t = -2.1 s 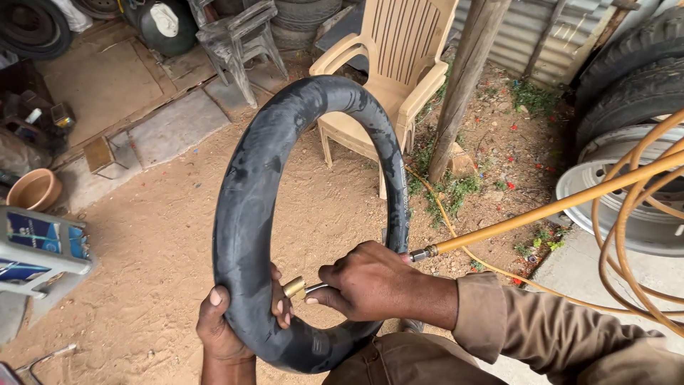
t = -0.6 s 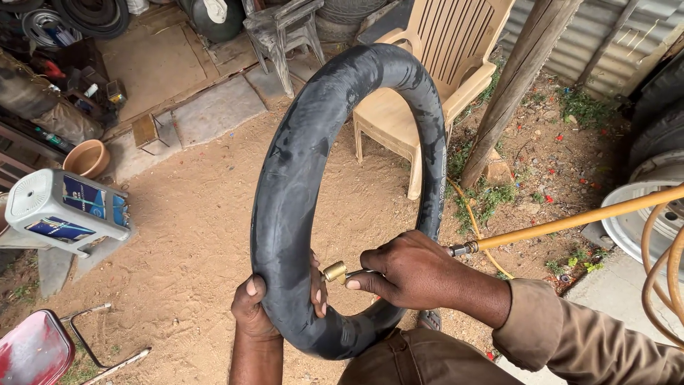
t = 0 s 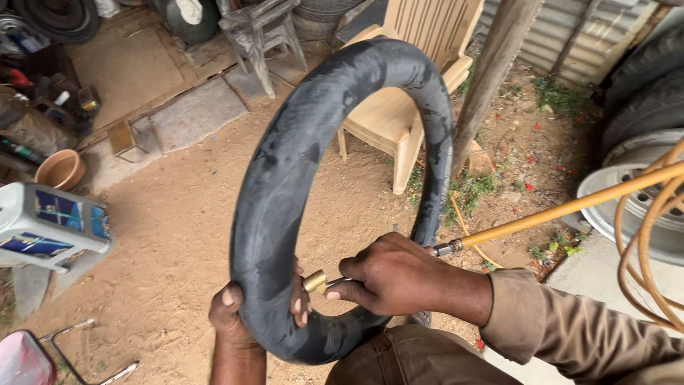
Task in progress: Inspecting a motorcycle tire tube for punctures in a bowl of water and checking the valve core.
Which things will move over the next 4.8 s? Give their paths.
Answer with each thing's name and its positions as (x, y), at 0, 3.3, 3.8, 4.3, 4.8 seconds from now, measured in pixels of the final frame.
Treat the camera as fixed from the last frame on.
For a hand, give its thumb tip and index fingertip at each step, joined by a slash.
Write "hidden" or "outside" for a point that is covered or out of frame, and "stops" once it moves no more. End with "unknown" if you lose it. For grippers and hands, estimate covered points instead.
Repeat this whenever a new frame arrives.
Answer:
black rubber inner tube: (271, 198) (294, 73) (192, 100) (184, 118) (124, 124)
yellow air hose with brass chuck: (479, 237) (618, 216) hidden hidden hidden
right hand: (333, 300)/(362, 287) (384, 227)/(399, 185) (329, 171)/(340, 142) (288, 133)/(289, 109) (247, 130)/(246, 103)

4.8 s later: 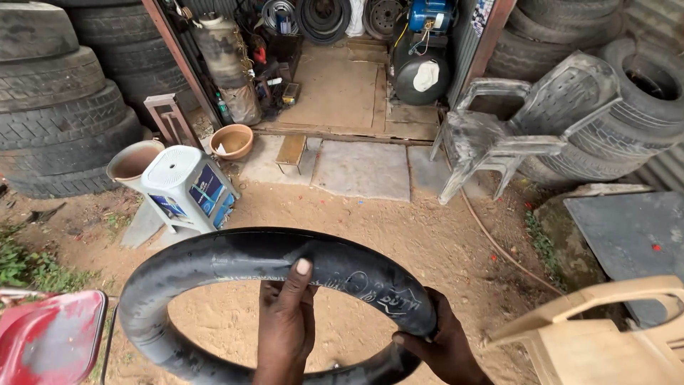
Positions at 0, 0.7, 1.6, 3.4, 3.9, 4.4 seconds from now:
black rubber inner tube: (289, 255) (217, 121) (330, 103) (134, 32) (165, 36) (196, 25)
left hand: (299, 262)/(297, 249) (313, 171)/(290, 164) (300, 102)/(283, 87) (159, 79)/(144, 89) (181, 80)/(170, 93) (192, 79)/(176, 89)
right hand: (400, 331)/(419, 287) (390, 169)/(390, 158) (362, 89)/(367, 88) unknown

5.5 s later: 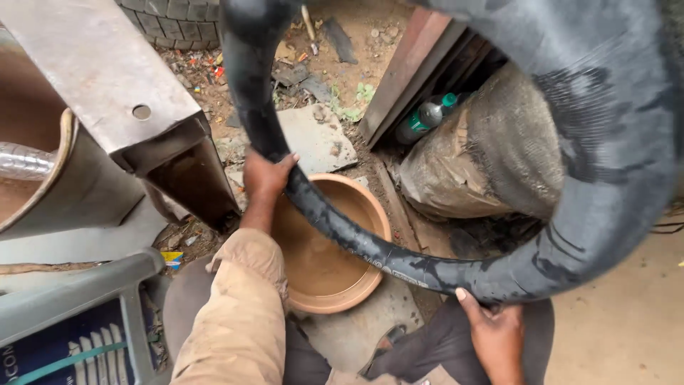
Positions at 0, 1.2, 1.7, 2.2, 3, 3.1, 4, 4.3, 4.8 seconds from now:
black rubber inner tube: (417, 269) (395, 223) (362, 212) (342, 211) (330, 198) (326, 196) (317, 193) stops
left hand: (297, 159)/(261, 150) (285, 152)/(249, 129) (287, 185)/(289, 166) (299, 197)/(294, 163) (293, 168)/(287, 158) (292, 167)/(286, 157) (290, 161)/(283, 151) stops
right hand: (465, 297)/(488, 286) (455, 218)/(475, 213) (384, 220)/(383, 199) (371, 218)/(343, 215) (351, 207)/(330, 195) (348, 207)/(327, 194) (344, 209)/(319, 194) stops

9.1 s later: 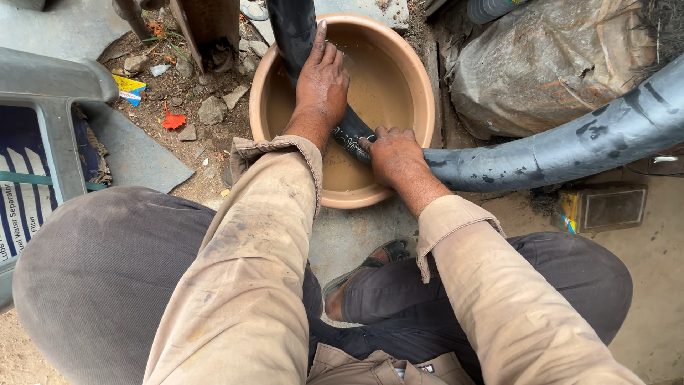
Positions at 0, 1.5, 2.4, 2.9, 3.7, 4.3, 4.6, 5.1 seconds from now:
black rubber inner tube: (356, 137) (365, 136) (380, 164) (414, 172) (396, 194) (402, 199) (402, 201) (398, 203)
left hand: (338, 86)/(332, 72) (332, 83)/(332, 51) (357, 86)/(358, 97) (381, 88)/(381, 88) (338, 141)/(372, 143) (355, 168)/(369, 155) (356, 169)/(367, 159) (356, 172)/(367, 160)
right hand: (383, 167)/(361, 141) (397, 166)/(370, 135) (405, 214)/(392, 153) (445, 267)/(446, 167) (443, 296)/(429, 170) (438, 286)/(426, 172) (436, 287)/(421, 170) (431, 288)/(417, 171)

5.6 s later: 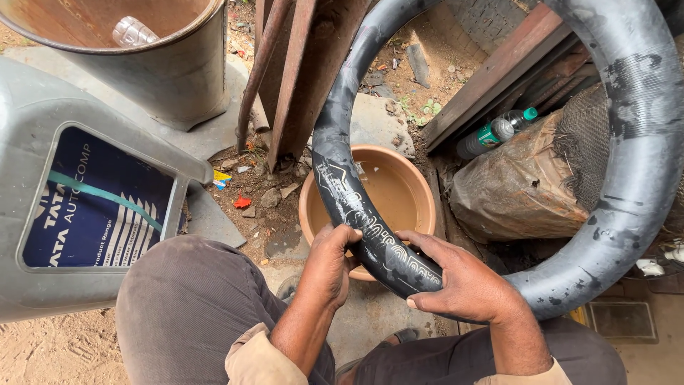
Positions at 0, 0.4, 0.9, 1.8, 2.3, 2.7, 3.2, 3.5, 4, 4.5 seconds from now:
black rubber inner tube: (385, 252) (384, 253) (383, 253) (380, 257) (372, 254) (353, 247) (350, 219) (349, 221) (338, 222) (338, 223)
left hand: (353, 233)/(358, 224) (355, 233)/(360, 223) (346, 220)/(355, 219) (353, 228)/(349, 217) (337, 207)/(340, 207) (346, 170)/(323, 148) (320, 206)/(326, 178) (326, 183)/(326, 173) stops
right hand: (412, 307)/(396, 231) (411, 307)/(395, 231) (412, 309)/(395, 231) (409, 310)/(389, 234) (400, 298)/(373, 231) (378, 274)/(351, 235) (385, 243)/(358, 220) (383, 248)/(357, 223) (361, 246)/(341, 224) (359, 247)/(340, 227)

